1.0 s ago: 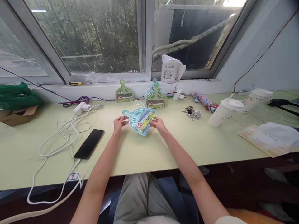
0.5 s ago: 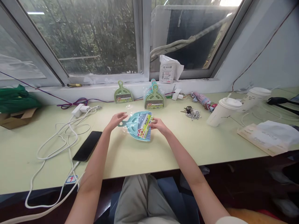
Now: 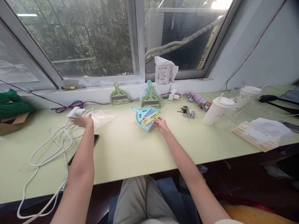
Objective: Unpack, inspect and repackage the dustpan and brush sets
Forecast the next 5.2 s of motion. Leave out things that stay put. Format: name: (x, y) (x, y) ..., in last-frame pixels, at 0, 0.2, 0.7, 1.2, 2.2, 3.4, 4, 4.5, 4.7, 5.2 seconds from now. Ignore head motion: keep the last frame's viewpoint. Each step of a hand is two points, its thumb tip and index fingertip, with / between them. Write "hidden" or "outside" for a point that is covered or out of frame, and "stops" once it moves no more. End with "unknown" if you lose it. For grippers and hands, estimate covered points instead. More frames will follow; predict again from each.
light blue dustpan: (146, 117) (142, 117) (130, 121) (143, 129) (130, 130) (151, 131) (149, 131) (148, 124) (143, 123) (132, 119)
light blue hand brush: (145, 116) (141, 116) (130, 121) (139, 131) (157, 128) (150, 129) (149, 130) (147, 123) (143, 123) (132, 119)
colourful paper label: (150, 118) (146, 119) (165, 117) (173, 118) (173, 118) (173, 118) (173, 118) (173, 118) (173, 118) (149, 122)
left hand: (90, 111)/(87, 110) (114, 113)/(114, 112) (121, 119)/(125, 120) (134, 123)/(136, 128) (120, 123)/(121, 123) (140, 133)/(141, 128) (137, 132)/(142, 131) (148, 128)/(145, 121) (140, 126)/(139, 121) (130, 122)/(127, 118)
right hand: (152, 119)/(155, 117) (149, 120)/(151, 118) (170, 114)/(162, 118) (141, 123)/(142, 124) (162, 118)/(158, 116) (144, 128)/(144, 127) (142, 130)/(141, 129) (146, 119)/(145, 118) (163, 115)/(165, 111) (153, 124)/(153, 120)

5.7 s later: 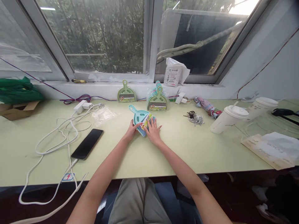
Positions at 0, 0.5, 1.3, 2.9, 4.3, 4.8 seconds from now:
light blue dustpan: (142, 120) (144, 121) (142, 126) (148, 117) (147, 116) (143, 121)
light blue hand brush: (142, 119) (144, 120) (142, 126) (148, 116) (147, 115) (143, 120)
clear plastic bag: (104, 115) (104, 115) (114, 120) (144, 111) (148, 118) (143, 121)
colourful paper label: (148, 122) (149, 123) (147, 126) (153, 120) (152, 119) (146, 124)
left hand: (142, 123)/(139, 120) (143, 128)/(140, 119) (122, 126)/(121, 123) unknown
right hand: (145, 127)/(147, 120) (149, 124)/(153, 119) (148, 127)/(150, 123) (154, 122)/(154, 120) (155, 118)/(154, 120) (155, 122)/(154, 123)

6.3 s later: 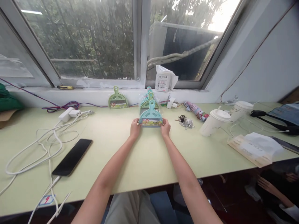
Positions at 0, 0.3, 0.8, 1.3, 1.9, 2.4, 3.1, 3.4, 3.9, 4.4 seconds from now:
light blue dustpan: (151, 116) (149, 110) stops
light blue hand brush: (151, 116) (149, 110) stops
clear plastic bag: (151, 116) (149, 110) stops
colourful paper label: (151, 123) (149, 115) (149, 115) (150, 118) stops
black smartphone: (73, 157) (73, 157) (73, 157) (73, 157) (76, 154) (79, 166) (79, 165) (78, 167) stops
left hand: (142, 125)/(141, 121) (139, 118)/(139, 112) (142, 117)/(138, 110) (122, 132)/(115, 124) (85, 154)/(75, 149) (83, 165)/(73, 159) (83, 169)/(80, 160) (72, 163)/(68, 154) (81, 184)/(58, 170) (78, 180)/(60, 168)
right hand: (159, 124)/(161, 120) (158, 117)/(159, 111) (155, 113)/(160, 105) (153, 123)/(150, 117) (157, 128)/(151, 123) stops

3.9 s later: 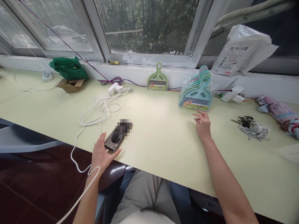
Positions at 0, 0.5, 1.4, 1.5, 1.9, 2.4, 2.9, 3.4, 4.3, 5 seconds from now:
green dustpan and brush set: (157, 80) (157, 80) (157, 80) (157, 80) (157, 80) (158, 80) (158, 80) (160, 88) (165, 109) (172, 114)
clear plastic bag: (157, 80) (157, 80) (157, 80) (157, 80) (157, 80) (158, 80) (159, 81) (161, 89) (166, 110) (171, 114)
colourful paper label: (157, 86) (157, 86) (157, 86) (157, 86) (157, 86) (158, 87) (159, 87) (162, 95) (169, 117) (177, 118)
black smartphone: (118, 136) (118, 134) (113, 128) stops
left hand: (120, 148)/(106, 132) (118, 144)/(107, 130) (159, 133)/(169, 130) (164, 128)/(175, 127) (157, 102)/(162, 97) (156, 90)/(151, 85) (153, 85)/(147, 81) unknown
right hand: (197, 119)/(192, 115) (197, 119)/(192, 115) (196, 120)/(191, 116) (195, 119)/(190, 116) (195, 119)/(191, 116) (195, 118)/(191, 116) (196, 117)/(193, 113) (197, 117)/(193, 114) (170, 125)/(168, 128) (179, 120)/(182, 115)

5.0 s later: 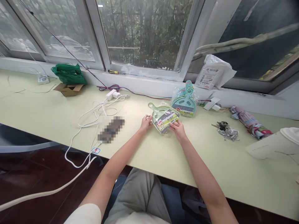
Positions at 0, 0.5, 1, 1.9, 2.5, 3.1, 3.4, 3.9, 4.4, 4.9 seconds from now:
green dustpan and brush set: (164, 117) (174, 113) (160, 115) (162, 129) stops
clear plastic bag: (164, 118) (129, 96) (136, 99) stops
colourful paper label: (168, 121) (175, 116) (176, 120) (203, 126) stops
black smartphone: (112, 129) (112, 129) (112, 129) (112, 129) (113, 128) (113, 143) (114, 152) (114, 153) (114, 151) (118, 146)
left hand: (153, 115)/(151, 117) (134, 95)/(125, 94) (153, 110)/(153, 110) (110, 137)/(110, 129) (113, 136)/(110, 127) (114, 152)/(104, 142) (113, 163)/(103, 153) (113, 164)/(103, 155) (113, 161)/(101, 146) (119, 157)/(108, 141)
right hand: (170, 123)/(172, 119) (179, 118)/(182, 116) (180, 121)/(180, 123) (193, 124)/(193, 121) (192, 125)/(192, 122) (144, 135)/(136, 130) (129, 140)/(118, 136) (130, 141)/(118, 139) stops

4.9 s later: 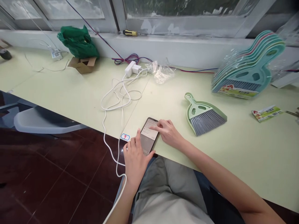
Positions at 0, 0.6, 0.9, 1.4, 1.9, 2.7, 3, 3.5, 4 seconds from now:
right hand: (163, 129)/(150, 128) (163, 130)/(150, 131) (162, 130)/(151, 132) (162, 130)/(152, 133) (163, 129)/(152, 131) (167, 129)/(154, 125) (166, 129)/(153, 128) (161, 134)/(150, 136) (164, 131)/(150, 128)

